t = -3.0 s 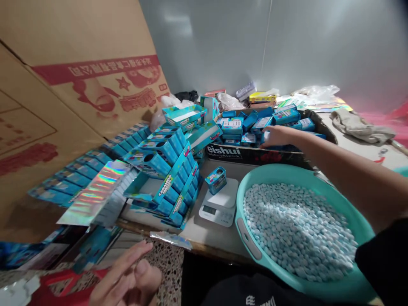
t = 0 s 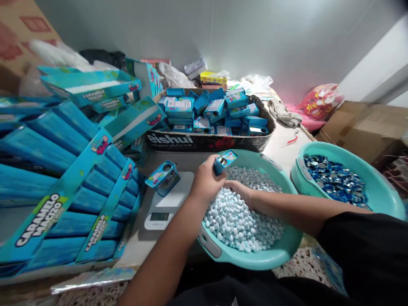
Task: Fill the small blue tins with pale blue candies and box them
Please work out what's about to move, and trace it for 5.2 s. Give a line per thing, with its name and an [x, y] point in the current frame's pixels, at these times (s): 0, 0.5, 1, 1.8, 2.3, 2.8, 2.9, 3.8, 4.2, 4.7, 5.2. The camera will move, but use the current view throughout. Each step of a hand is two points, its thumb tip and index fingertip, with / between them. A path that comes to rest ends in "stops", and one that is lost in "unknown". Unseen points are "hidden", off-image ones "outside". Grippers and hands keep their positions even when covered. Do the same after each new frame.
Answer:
small blue candy tin: [225, 162] [222, 160] [228, 167] [230, 177] [230, 178] [230, 179] [230, 179] [235, 178] [229, 177] stops
handful of pale blue candies: hidden [236, 195] [255, 175] [243, 154] [243, 155] [247, 159] [247, 160] [247, 175] hidden hidden hidden
left hand: [225, 173]/[225, 160] [225, 170]/[221, 158] [228, 180]/[226, 169] [233, 192]/[234, 179] [234, 193]/[235, 181] [233, 193]/[237, 179] [234, 193]/[238, 179] [233, 191]/[233, 180] [230, 189]/[232, 176] stops
right hand: [216, 185]/[207, 192] [226, 179]/[219, 188] [249, 159]/[237, 162] [249, 137]/[236, 135] [251, 137]/[240, 138] [254, 134]/[247, 147] [254, 135]/[247, 149] [261, 141]/[231, 152] [242, 171]/[235, 177] [231, 172]/[225, 171] [235, 171]/[231, 174]

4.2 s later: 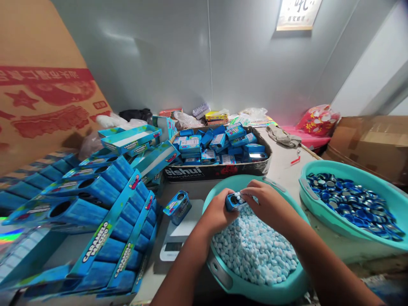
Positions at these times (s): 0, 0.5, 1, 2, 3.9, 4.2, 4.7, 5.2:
small blue candy tin: [235, 201] [235, 201] [236, 201] [234, 203] [222, 187] [220, 184] [226, 188] [239, 203]
handful of pale blue candies: hidden hidden hidden hidden hidden [238, 214] [247, 210] [260, 198]
left hand: [236, 213]/[237, 201] [237, 213]/[236, 201] [236, 212]/[237, 201] [235, 216]/[238, 204] [230, 195]/[225, 185] [227, 192]/[218, 180] [231, 199]/[224, 185] [241, 215]/[240, 200]
right hand: [244, 196]/[238, 201] [233, 197]/[228, 196] [238, 196]/[235, 199] [234, 198]/[234, 184] unknown

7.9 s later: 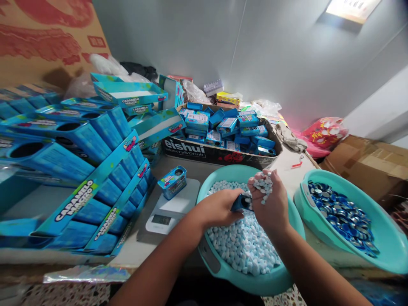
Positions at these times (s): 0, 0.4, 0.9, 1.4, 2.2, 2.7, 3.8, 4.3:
small blue candy tin: [242, 203] [242, 201] [245, 195] [238, 191] [240, 186] [237, 186] [232, 181] [238, 202]
handful of pale blue candies: [263, 185] [256, 190] [255, 193] hidden hidden hidden hidden hidden
left hand: [243, 217]/[246, 204] [245, 215]/[250, 203] [244, 209]/[246, 195] [240, 201]/[242, 189] [242, 197]/[240, 183] [240, 196]/[240, 182] [236, 190]/[235, 178] [243, 212]/[246, 201]
right hand: [274, 170]/[266, 174] [265, 175]/[256, 178] [262, 175]/[252, 174] [251, 184]/[242, 186] [257, 181]/[252, 181] [256, 179]/[252, 174] [218, 234]/[217, 223] [247, 194]/[244, 198]

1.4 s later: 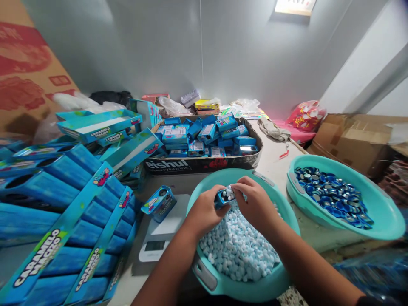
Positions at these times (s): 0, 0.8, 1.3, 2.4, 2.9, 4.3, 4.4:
small blue candy tin: [226, 197] [224, 192] [224, 192] [218, 189] [228, 208] [228, 200] [226, 198]
left hand: [229, 207]/[229, 194] [229, 203]/[226, 189] [228, 202]/[225, 188] [222, 197]/[220, 185] [234, 217]/[235, 205] [235, 212]/[233, 197] [233, 208]/[231, 193]
right hand: [234, 188]/[226, 192] [238, 185]/[233, 185] [240, 181]/[237, 176] [213, 247]/[211, 235] [227, 201]/[227, 205] [238, 183]/[232, 188] [236, 185]/[233, 185]

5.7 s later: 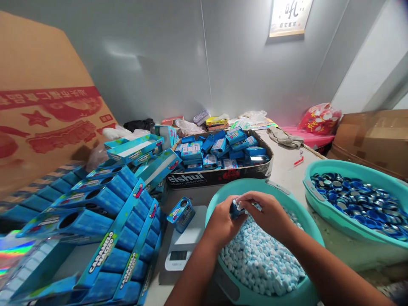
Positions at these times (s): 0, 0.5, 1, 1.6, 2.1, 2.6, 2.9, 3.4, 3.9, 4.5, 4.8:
left hand: [247, 215]/[246, 201] [244, 214]/[248, 204] [247, 210]/[242, 196] [243, 209]/[237, 191] [247, 215]/[242, 196] [242, 211]/[236, 193] [246, 216]/[241, 195] [240, 211]/[235, 193] [246, 215]/[241, 196] [243, 212]/[236, 194] [242, 211]/[233, 193]
right hand: [242, 201]/[239, 204] [238, 209]/[230, 206] [242, 200]/[240, 202] [241, 206]/[234, 205] [239, 214]/[235, 207] [237, 204]/[235, 212] [242, 201]/[241, 213] [249, 192]/[249, 199] [246, 202]/[244, 209] [256, 199]/[242, 196] [256, 196]/[247, 194]

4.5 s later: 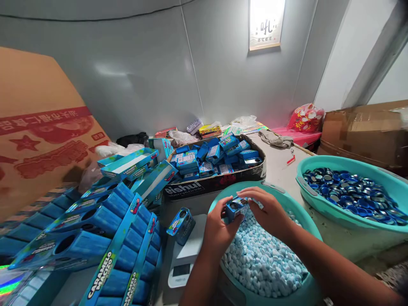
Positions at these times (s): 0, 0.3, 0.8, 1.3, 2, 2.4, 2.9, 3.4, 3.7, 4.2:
small blue candy tin: [233, 209] [233, 207] [231, 210] [232, 208] [239, 219] [242, 213] [239, 214] hidden hidden hidden
left hand: [242, 215]/[233, 198] [241, 215]/[230, 198] [242, 215]/[234, 199] [240, 214]/[230, 197] [237, 217]/[231, 198] [246, 220]/[236, 196] [246, 222]/[246, 209] [255, 226]/[262, 214] [252, 225]/[260, 210] [248, 223]/[249, 207]
right hand: [252, 201]/[238, 199] [252, 198]/[243, 196] [247, 209]/[232, 204] [249, 207]/[234, 197] [258, 188]/[250, 181] [239, 211]/[236, 195] [235, 213]/[227, 203] [241, 207]/[241, 215] [239, 212]/[236, 217] [229, 206]/[227, 210]

